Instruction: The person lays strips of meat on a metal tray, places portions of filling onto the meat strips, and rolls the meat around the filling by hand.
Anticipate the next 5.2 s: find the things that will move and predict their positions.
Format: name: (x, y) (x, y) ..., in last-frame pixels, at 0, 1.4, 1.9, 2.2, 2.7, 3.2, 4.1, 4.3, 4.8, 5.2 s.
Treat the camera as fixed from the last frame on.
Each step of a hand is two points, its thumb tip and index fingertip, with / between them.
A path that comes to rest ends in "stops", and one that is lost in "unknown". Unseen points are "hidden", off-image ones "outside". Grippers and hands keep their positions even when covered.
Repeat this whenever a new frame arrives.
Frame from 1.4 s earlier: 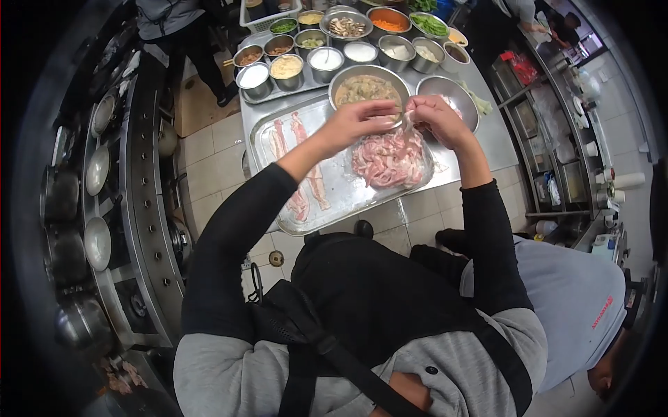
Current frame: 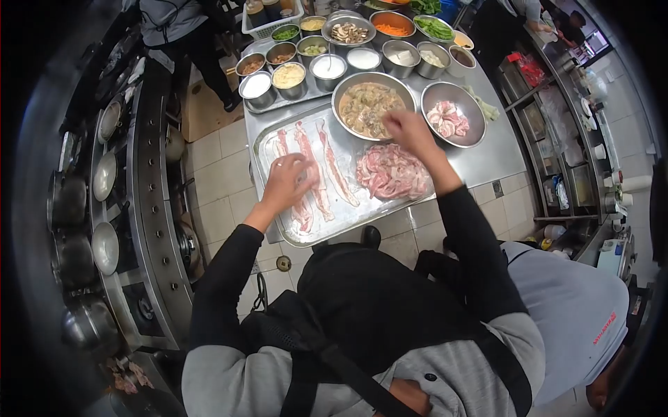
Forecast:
raw pork belly strip: (286, 154) (247, 193) (258, 175) (268, 171) (252, 188) (246, 196) (249, 202) (249, 203) (241, 184) (240, 171)
brown lump of filling: (386, 121) (294, 202) hidden hidden hidden hidden hidden hidden hidden hidden
brown lump of filling: hidden hidden hidden (375, 100) (346, 148) hidden hidden hidden (326, 186) (326, 186)
left hand: (312, 177)/(309, 166) (295, 214)/(291, 206) (295, 205)/(293, 195) (299, 207)/(299, 197) (296, 207)/(296, 197) (290, 201)/(285, 188) (294, 204)/(288, 188) (293, 198)/(288, 185) (277, 175)/(273, 158) (275, 158)/(280, 147)
right hand: (385, 124)/(385, 122) (293, 200)/(298, 192) (381, 103)/(378, 100) (374, 106)/(377, 99) (343, 157)/(341, 149) (293, 196)/(287, 187) (297, 196)/(294, 186) (295, 190)/(292, 181) (281, 173)/(280, 163) (286, 130)/(287, 140)

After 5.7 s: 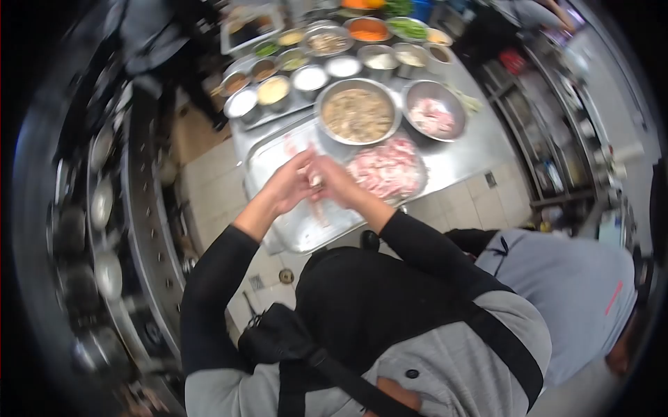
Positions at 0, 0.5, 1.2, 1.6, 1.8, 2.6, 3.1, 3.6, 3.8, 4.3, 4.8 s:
raw pork belly strip: (314, 179) (422, 109) hidden hidden hidden hidden hidden hidden hidden hidden hidden
raw pork belly strip: (315, 206) (315, 206) (297, 179) (291, 175) (295, 172) (293, 165) (298, 193) (292, 170) (286, 164) (343, 176) (433, 120)
brown lump of filling: (319, 194) (319, 194) (308, 191) (308, 185) (311, 182) hidden hidden hidden hidden hidden hidden
left hand: (308, 151)/(319, 161) (298, 190)/(296, 180) (305, 199)/(304, 190) (298, 183)/(294, 175) (302, 191)/(303, 178) (296, 175)/(294, 162) (303, 203)/(296, 186) (294, 180)/(289, 158) (296, 172)/(292, 154) (342, 153)/(347, 156) (318, 180)/(310, 164)
right hand: (312, 160)/(307, 166) (413, 103)/(420, 103) (309, 197)/(319, 193) (308, 198)/(318, 188) (314, 203)/(322, 200) (302, 173)/(297, 159) (306, 195)/(302, 183) (295, 174)/(293, 163) (289, 148)/(294, 156) (345, 150)/(333, 159) (429, 116)/(436, 103)

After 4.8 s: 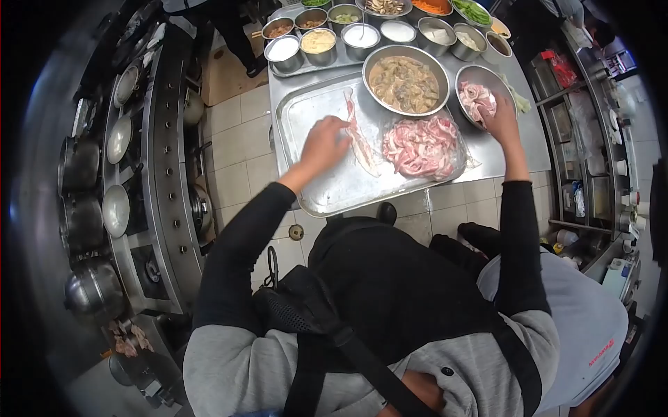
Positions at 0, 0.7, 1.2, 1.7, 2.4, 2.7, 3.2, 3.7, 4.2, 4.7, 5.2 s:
raw pork belly strip: (357, 138) (357, 138) (357, 138) (357, 138) (357, 138) (357, 138) (353, 133) (351, 145) (348, 168) (343, 157) (341, 163)
raw pork belly strip: hidden (416, 125) (413, 102) (353, 125) (356, 132) (356, 132) (352, 123) (351, 124) (352, 147) (350, 144) (349, 152)
brown lump of filling: hidden hidden hidden hidden (408, 91) (401, 82) (372, 154) (365, 149) hidden hidden hidden
left hand: (352, 142)/(346, 123) (382, 131)/(387, 128) (373, 107)/(373, 111) (338, 84)/(339, 83) (354, 167)/(349, 147) (340, 161)/(338, 145) (365, 165)/(365, 156) (355, 143)/(352, 139) (353, 176)/(353, 162) (351, 164)/(350, 153) (350, 173)/(349, 154)
right hand: (480, 103)/(490, 92) (420, 119)/(421, 130) (459, 102)/(451, 100) (368, 166)/(367, 162) (408, 96)/(408, 94) (396, 92)/(397, 86) (372, 179)/(380, 168) (368, 151)/(363, 139) (359, 175)/(363, 163) (356, 164)/(352, 150) (353, 161)/(354, 149)

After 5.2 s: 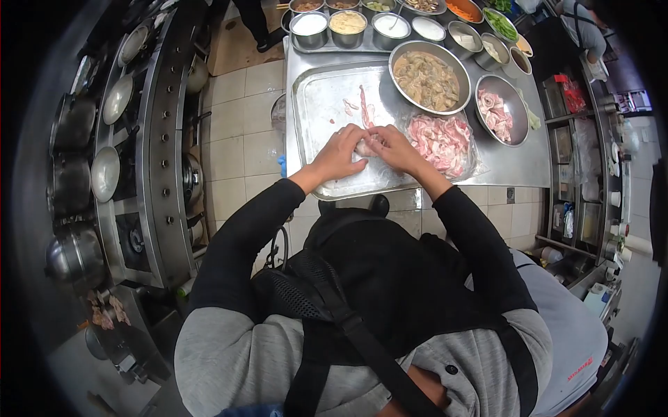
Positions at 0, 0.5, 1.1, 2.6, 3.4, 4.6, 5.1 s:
raw pork belly strip: (364, 147) (363, 141) (368, 127) (342, 127) (357, 142) hidden hidden
raw pork belly strip: (365, 138) (364, 137) (368, 125) (342, 127) (358, 143) hidden hidden
left hand: (365, 160)/(367, 140) (365, 150)/(367, 135) (367, 134)/(369, 117) (350, 115)/(356, 105) (344, 111)/(368, 129) (396, 156)/(400, 151) (426, 154)/(422, 148)
right hand: (369, 148)/(370, 136) (375, 147)/(371, 134) (375, 131)/(373, 115) (367, 126)/(362, 117) (378, 135)/(367, 119) (474, 137)/(475, 133) (466, 139)/(464, 140)

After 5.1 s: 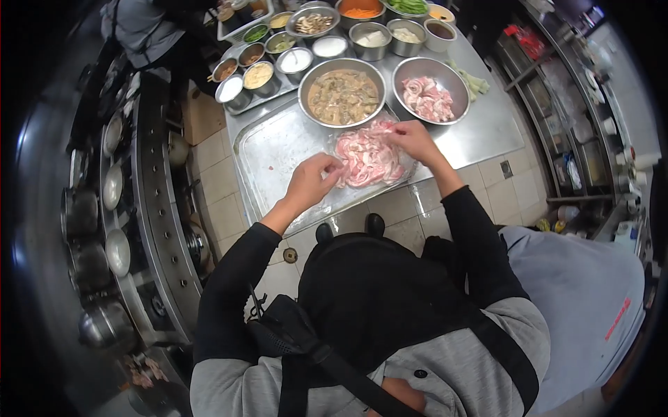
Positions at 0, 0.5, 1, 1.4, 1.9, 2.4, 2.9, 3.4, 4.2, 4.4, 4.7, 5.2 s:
raw pork belly strip: (382, 130) (245, 158) (200, 192) (197, 189) (219, 180) stops
raw pork belly strip: hidden hidden hidden hidden (283, 148) (211, 153) (226, 174) (237, 162) (204, 163) stops
raw pork belly strip: hidden hidden hidden hidden hidden hidden hidden hidden hidden hidden (362, 147) (377, 117)
left hand: (340, 171)/(337, 167) (302, 127)/(307, 125) (234, 144)/(233, 146) (241, 143)/(236, 139) (266, 198)/(261, 178) (298, 114)/(304, 113) (259, 144)/(261, 135) (273, 161)/(265, 138) (290, 151)/(294, 141) (323, 137)/(329, 129) (323, 138)/(326, 133) (361, 129)/(369, 114)
right hand: (388, 138)/(390, 139) (318, 119)/(314, 121) (275, 184)/(275, 171) (266, 214)/(273, 211) (343, 145)/(355, 147) (308, 117)/(305, 118) (292, 180)/(285, 171) (290, 203)/(291, 198) (343, 140)/(347, 140) (344, 126)/(350, 126) (358, 144)/(365, 141) (379, 98)/(371, 98)

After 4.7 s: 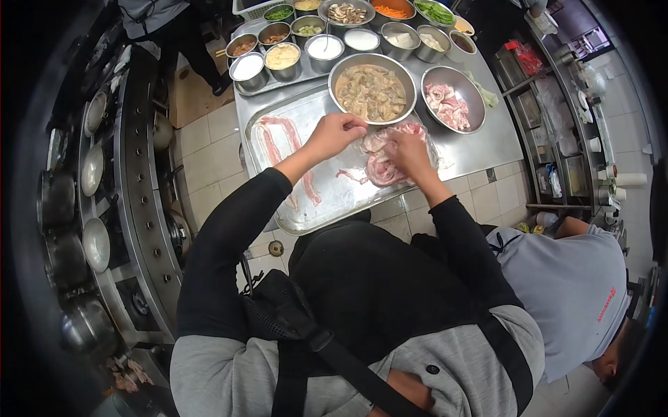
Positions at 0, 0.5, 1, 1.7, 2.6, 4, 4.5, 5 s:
raw pork belly strip: (390, 146) (432, 124) (384, 100) (304, 163) stops
raw pork belly strip: hidden hidden hidden hidden (368, 152) (282, 122) (275, 147) (270, 150)
left hand: (363, 133)/(364, 129) (417, 133)/(421, 119) (354, 107)/(357, 110) (306, 188)/(308, 197) (303, 164)/(295, 145) (283, 117)/(286, 109) (265, 147)/(273, 132) (265, 143)/(272, 150)
right hand: (389, 143)/(394, 140) (440, 107)/(433, 105) (424, 87)/(416, 85) (302, 135)/(305, 129) (362, 156)/(363, 153) (281, 110)/(276, 97) (273, 139)/(266, 136) (273, 145)/(279, 145)

